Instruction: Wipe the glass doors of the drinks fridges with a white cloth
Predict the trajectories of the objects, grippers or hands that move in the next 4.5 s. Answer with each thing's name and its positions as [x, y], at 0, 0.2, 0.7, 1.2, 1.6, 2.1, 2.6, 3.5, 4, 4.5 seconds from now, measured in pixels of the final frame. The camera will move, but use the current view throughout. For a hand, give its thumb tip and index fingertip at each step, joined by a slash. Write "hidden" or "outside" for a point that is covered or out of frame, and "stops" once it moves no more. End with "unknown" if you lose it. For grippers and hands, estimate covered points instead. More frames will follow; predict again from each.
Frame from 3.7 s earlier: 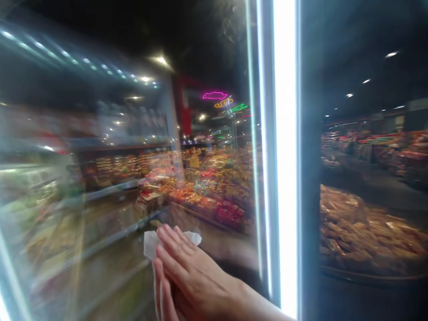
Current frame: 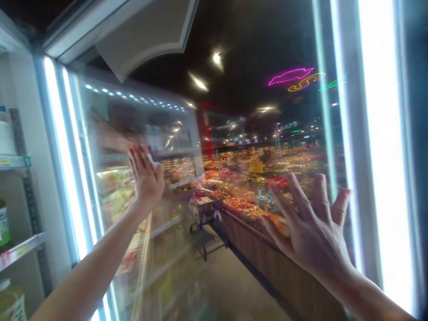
white cloth: [151, 163] [186, 233] [103, 206] [113, 188] [147, 177] [272, 206] [249, 308] [144, 284] [114, 254] hidden
left hand: [169, 177]/[153, 154] [180, 224]/[186, 205] [119, 213]/[100, 202] [125, 204]/[109, 189] [165, 198]/[153, 177] [268, 220]/[278, 189] [238, 281]/[244, 263] [148, 276]/[134, 260] [127, 267]/[119, 252] unknown
right hand: [260, 214]/[272, 184] [238, 215]/[255, 181] [191, 228]/[195, 201] [195, 225]/[194, 201] [225, 229]/[217, 204] [313, 244]/[340, 218] [270, 265]/[294, 243] [207, 289]/[216, 273] [209, 292]/[218, 278] [217, 298]/[218, 283]

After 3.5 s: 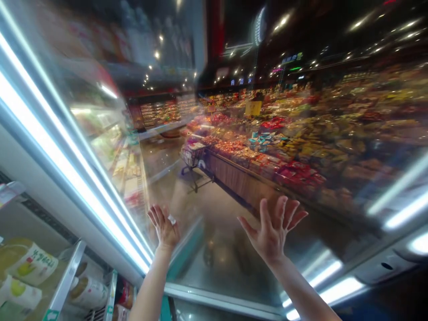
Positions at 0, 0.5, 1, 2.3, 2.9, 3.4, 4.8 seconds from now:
white cloth: [171, 219] [125, 199] hidden [351, 211] [414, 140] [165, 70] [365, 87]
left hand: [172, 212]/[155, 201] [145, 208]/[130, 196] unknown
right hand: [239, 214]/[264, 201] [240, 215]/[262, 204] [249, 219]/[267, 209] [385, 255]/outside [290, 188]/[338, 149] [163, 162]/[163, 141] [390, 142]/[385, 51]

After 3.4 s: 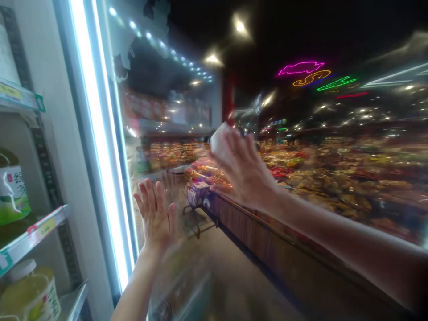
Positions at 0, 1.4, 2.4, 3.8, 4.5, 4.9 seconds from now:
white cloth: [222, 141] [361, 170] [291, 8] [250, 87] outside [301, 0]
left hand: [171, 204]/[159, 184] [316, 184]/[343, 149] [217, 204]/[220, 174] unknown
right hand: [214, 202]/[208, 184] [396, 210]/[366, 154] [249, 105]/[249, 46] [264, 118]/[252, 63] [427, 38]/outside [296, 60]/outside

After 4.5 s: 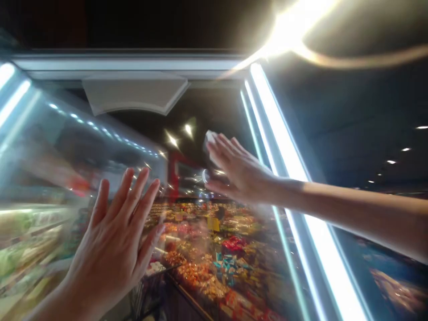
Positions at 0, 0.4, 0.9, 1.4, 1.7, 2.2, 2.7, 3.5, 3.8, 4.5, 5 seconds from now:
white cloth: [213, 141] [138, 139] [32, 142] [68, 115] [69, 175] [121, 131] [32, 147] [17, 189] [132, 181] [261, 240] outside
left hand: [157, 222]/[161, 181] [78, 199]/[74, 158] outside outside unknown
right hand: [205, 173]/[207, 130] [134, 172]/[144, 132] [22, 181]/[40, 143] [39, 160]/[60, 128] [79, 217]/[72, 167] [102, 182]/[115, 144] outside/[21, 171] outside [81, 278]/[107, 209] outside/[253, 261] outside

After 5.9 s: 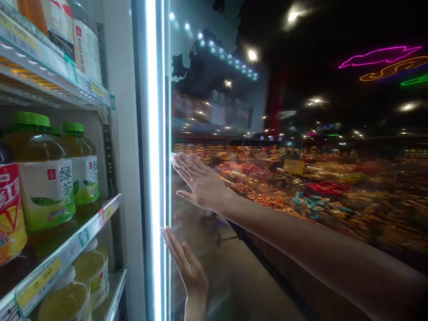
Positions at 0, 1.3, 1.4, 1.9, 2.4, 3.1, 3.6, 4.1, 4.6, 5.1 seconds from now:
white cloth: [175, 160] outside hidden outside outside [292, 243] [381, 250] outside outside [252, 251]
left hand: [184, 244]/[166, 229] outside outside outside [323, 272]/[330, 245] [237, 248]/[230, 225] [285, 255]/[285, 229] [351, 274]/[354, 245] [338, 277]/[343, 249] [232, 230]/[233, 209]
right hand: [177, 211]/[172, 179] outside unknown

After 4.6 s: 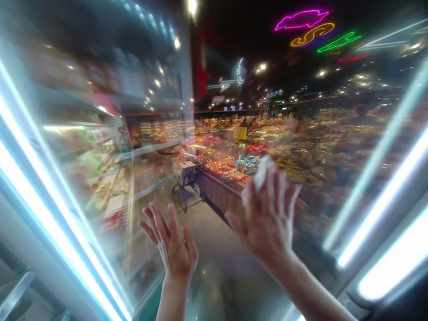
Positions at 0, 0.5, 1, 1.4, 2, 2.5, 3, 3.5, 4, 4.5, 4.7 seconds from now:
white cloth: [262, 174] [130, 224] [37, 107] [34, 38] [202, 148] hidden outside [67, 60] outside [157, 204] [290, 147]
left hand: [183, 225]/[169, 207] [117, 211]/[98, 194] [75, 184]/[49, 164] [84, 180]/[52, 157] [164, 169]/[159, 134] [248, 151]/[286, 97] [177, 149]/[182, 105] [106, 159]/[83, 127] [75, 175]/[33, 153] [142, 227]/[124, 212] [180, 245]/[173, 230]
right hand: [228, 214]/[249, 182] [142, 238]/[129, 216] [78, 167]/[46, 126] [86, 134]/[59, 70] [233, 193]/[201, 128] [344, 36]/outside [223, 110]/outside [109, 131]/[73, 67] [47, 149]/[18, 91] [182, 235]/[154, 197] [255, 226]/[264, 189]

